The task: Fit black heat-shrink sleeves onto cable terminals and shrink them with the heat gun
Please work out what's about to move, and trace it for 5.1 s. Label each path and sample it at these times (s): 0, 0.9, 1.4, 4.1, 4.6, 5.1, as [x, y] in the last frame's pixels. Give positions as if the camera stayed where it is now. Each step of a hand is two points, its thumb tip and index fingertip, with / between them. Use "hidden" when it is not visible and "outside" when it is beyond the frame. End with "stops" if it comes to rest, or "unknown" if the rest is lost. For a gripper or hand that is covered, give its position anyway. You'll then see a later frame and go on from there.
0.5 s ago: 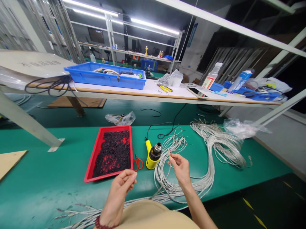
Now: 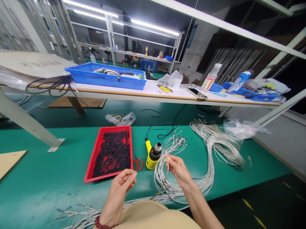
single white cable: [167, 169] [152, 174] [146, 176] [146, 176] [161, 170] [159, 169]
left hand: [137, 173]/[136, 175] [146, 158]/[148, 158] [155, 152]/[155, 156] [153, 157]/[153, 162] [160, 162]/[161, 160] [153, 173]/[153, 176]
right hand: [167, 157]/[164, 157] [154, 156]/[155, 153] [149, 155]/[147, 159] [145, 167]/[140, 175] [163, 161]/[160, 160] [162, 157]/[158, 157]

